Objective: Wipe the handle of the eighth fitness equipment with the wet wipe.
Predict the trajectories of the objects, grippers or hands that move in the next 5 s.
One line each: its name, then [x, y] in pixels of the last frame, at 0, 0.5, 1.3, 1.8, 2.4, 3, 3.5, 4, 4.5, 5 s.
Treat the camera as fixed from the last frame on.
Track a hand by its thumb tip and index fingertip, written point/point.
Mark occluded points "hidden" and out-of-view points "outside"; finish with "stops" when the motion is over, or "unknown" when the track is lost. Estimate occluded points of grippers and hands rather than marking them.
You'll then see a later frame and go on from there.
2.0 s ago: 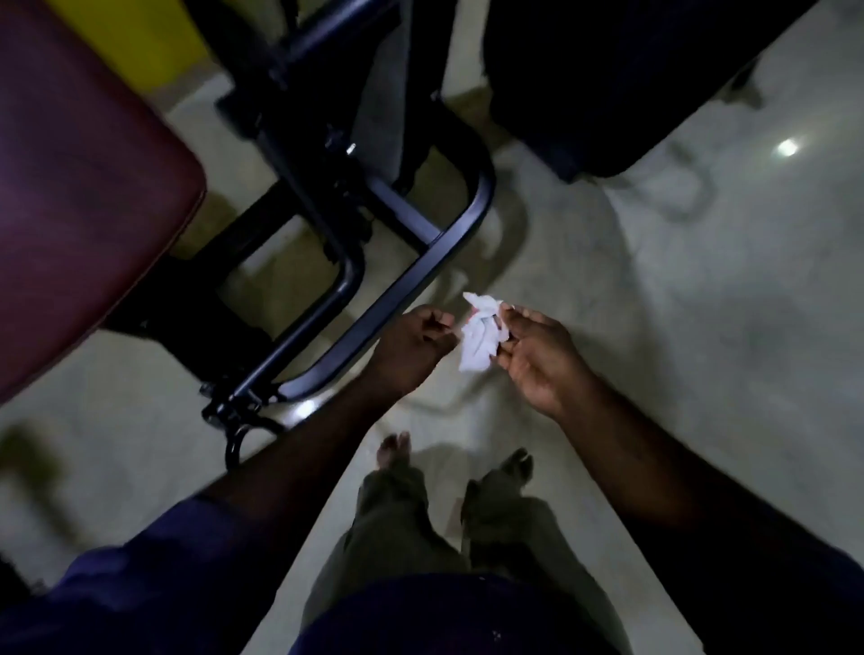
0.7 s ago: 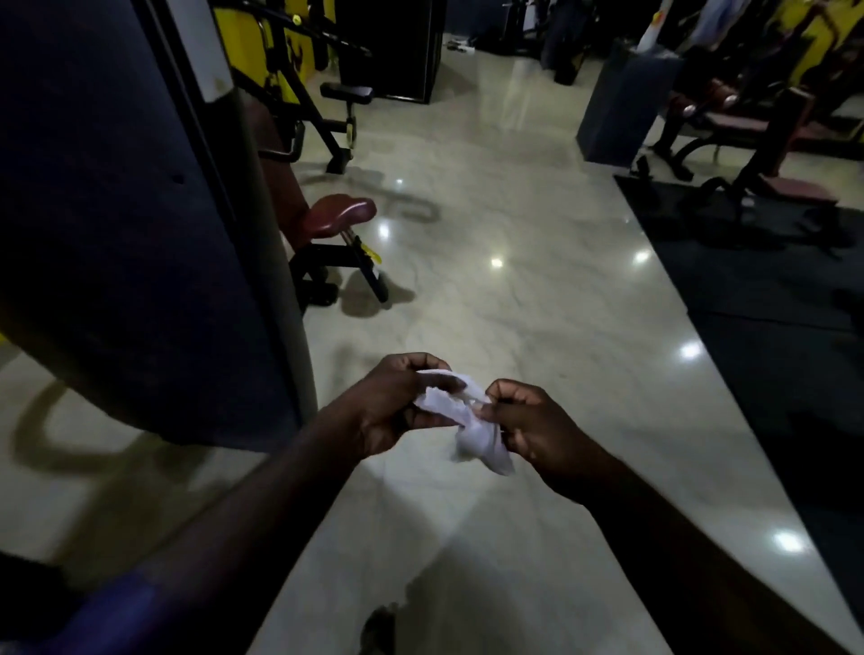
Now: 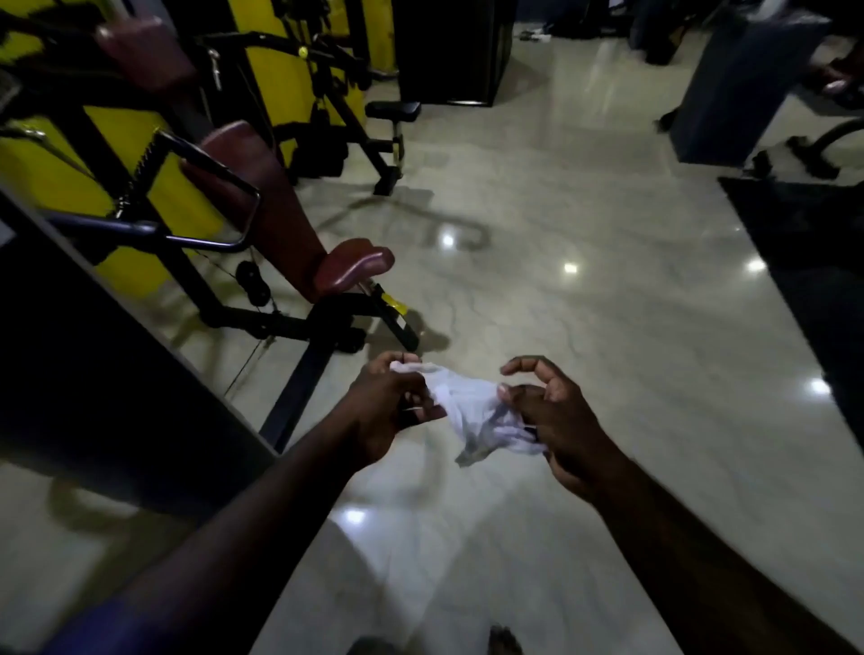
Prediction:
white wet wipe: [475, 411] [400, 275] [270, 171] [210, 197] [178, 231] [191, 255] [191, 220] [191, 188] [192, 155] [152, 127]
left hand: [422, 387]/[422, 362] [387, 287]/[384, 273] [256, 170]/[258, 188] [183, 216]/[189, 220] [144, 237]/[125, 237] [145, 238]/[128, 239] [140, 236]/[127, 230] [221, 208]/[213, 212] [223, 217]/[222, 225] [223, 220]/[220, 230]
right hand: [499, 390]/[501, 379] [413, 272]/[402, 251] [269, 163]/[269, 153] [211, 192]/[189, 184] [167, 236]/[186, 234] [161, 253]/[178, 253] [236, 248]/[223, 250] [267, 194]/[244, 200] [211, 152]/[189, 154] [175, 152]/[182, 165]

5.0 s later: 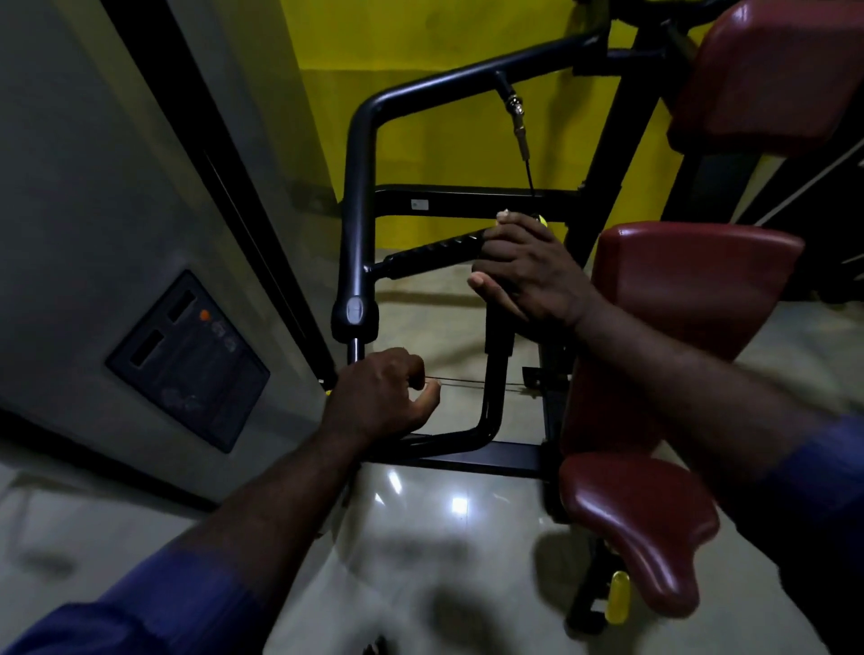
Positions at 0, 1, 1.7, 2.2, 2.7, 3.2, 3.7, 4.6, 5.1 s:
white wet wipe: [502, 216] [501, 242] [493, 235] [498, 230] [477, 337] [496, 242] [492, 218] [513, 218] [491, 260]
right hand: [473, 275]/[485, 284] [538, 225]/[508, 244] [519, 193]/[480, 237] [485, 210]/[480, 250] [455, 300]/[470, 338] [475, 235]/[486, 254] [463, 259]/[481, 266] [529, 217]/[493, 228] [531, 244]/[481, 271]

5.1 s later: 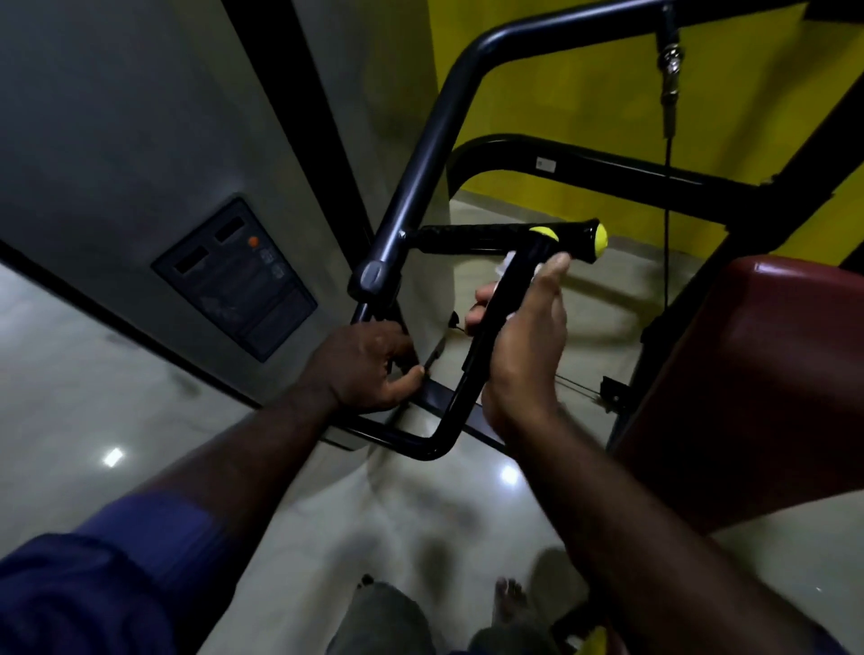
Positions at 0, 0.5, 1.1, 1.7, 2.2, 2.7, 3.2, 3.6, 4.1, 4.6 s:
white wet wipe: [505, 267] [556, 268] [496, 223] [436, 177] [445, 235] [433, 241] [485, 236] [434, 250] [440, 252] [506, 264]
left hand: [423, 365]/[407, 369] [421, 365]/[403, 366] [396, 375]/[398, 379] [384, 294]/[379, 269] [404, 262]/[376, 215] stops
right hand: [558, 263]/[494, 276] [539, 241]/[527, 243] [409, 424]/[433, 409] [399, 164]/[435, 151] [451, 243]/[438, 223] [421, 240]/[440, 238] [468, 247]/[510, 261] [444, 272]/[451, 270] [444, 268]/[448, 267] [514, 264]/[452, 256]

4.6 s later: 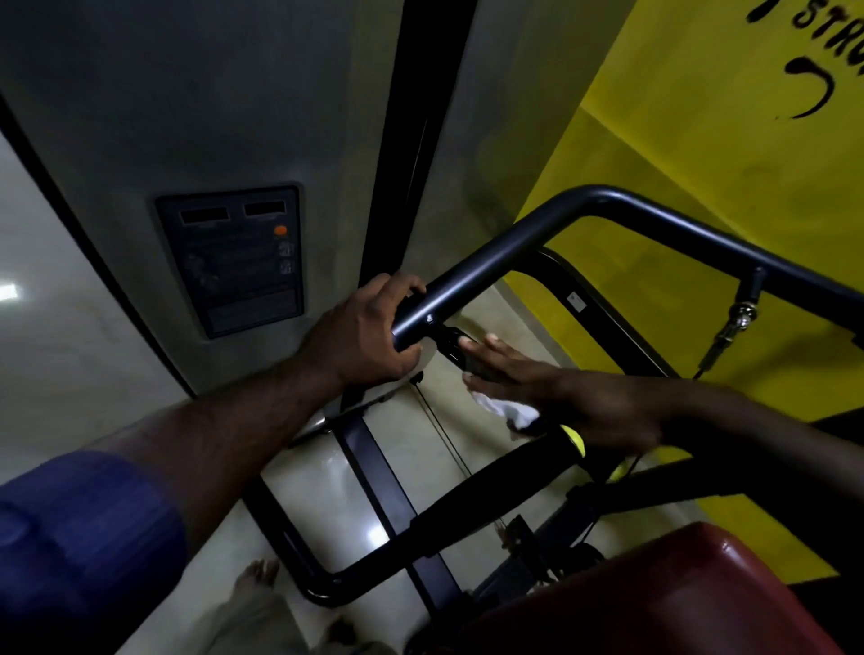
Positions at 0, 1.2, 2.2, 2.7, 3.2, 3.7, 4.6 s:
white wet wipe: [508, 408] [487, 370] [468, 352] [431, 334] [457, 344] [575, 418] [631, 429]
left hand: [421, 351]/[422, 291] [422, 350]/[422, 292] [425, 349]/[423, 291] [422, 350]/[423, 292] [420, 351]/[436, 295] [471, 396]/[476, 350] [514, 385]/[484, 370]
right hand: [514, 411]/[463, 368] [478, 379]/[494, 387] [465, 403]/[494, 400] [451, 368]/[454, 374] [490, 411]/[490, 399] [572, 430]/[569, 417] [617, 430]/[598, 443]

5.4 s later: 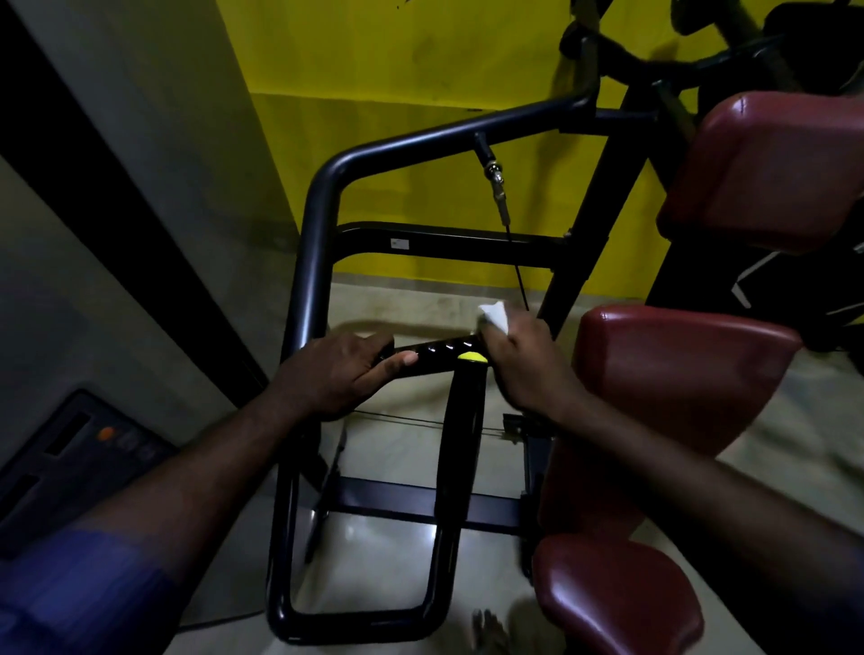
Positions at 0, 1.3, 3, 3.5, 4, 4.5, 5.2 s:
white wet wipe: [494, 317] [431, 353] [458, 330] [741, 453] hidden outside outside
left hand: [408, 357]/[381, 364] [283, 356]/[285, 373] [354, 392]/[335, 356] [685, 393]/[624, 369] unknown
right hand: [479, 324]/[481, 340] [443, 383]/[450, 377] [431, 349]/[472, 363] [787, 441]/[751, 455] unknown

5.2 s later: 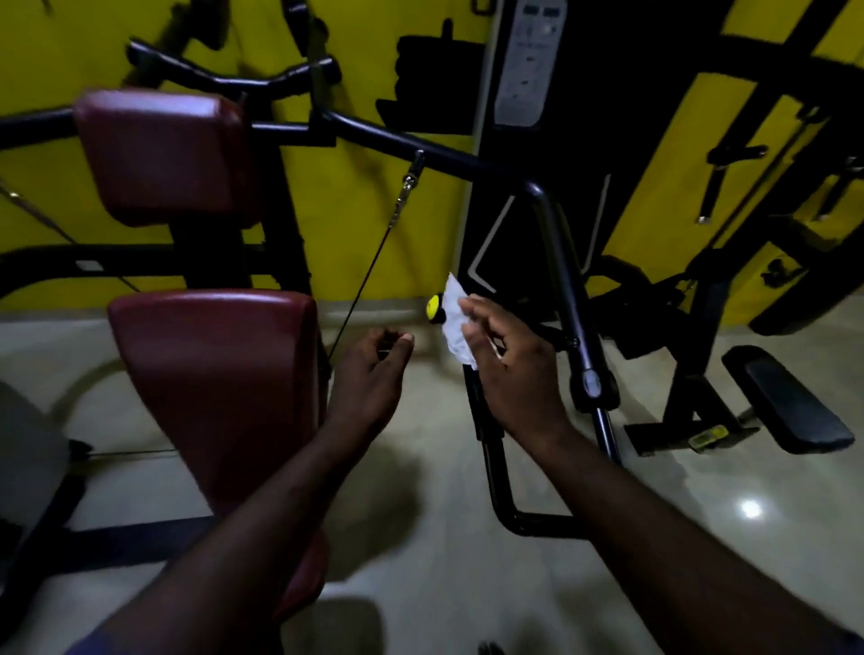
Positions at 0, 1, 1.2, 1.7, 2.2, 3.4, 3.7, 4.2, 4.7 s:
white wet wipe: [459, 321] [446, 313] [450, 334] [456, 307] [476, 337] [524, 519] [539, 521] [568, 525] [611, 532]
left hand: [411, 334]/[413, 342] [409, 356]/[415, 366] [410, 343]/[413, 363] [441, 301]/[445, 293] [478, 310]/[477, 307] [507, 316]/[477, 305] [498, 317]/[492, 334] [503, 371]/[467, 383] [505, 377]/[474, 395]
right hand: [472, 325]/[463, 311] [452, 284]/[438, 309] [480, 290]/[443, 330] [444, 308]/[445, 329] [445, 344]/[463, 354] [541, 504]/[546, 528] [463, 487]/[478, 502] [579, 505]/[583, 525] [603, 506]/[611, 511]

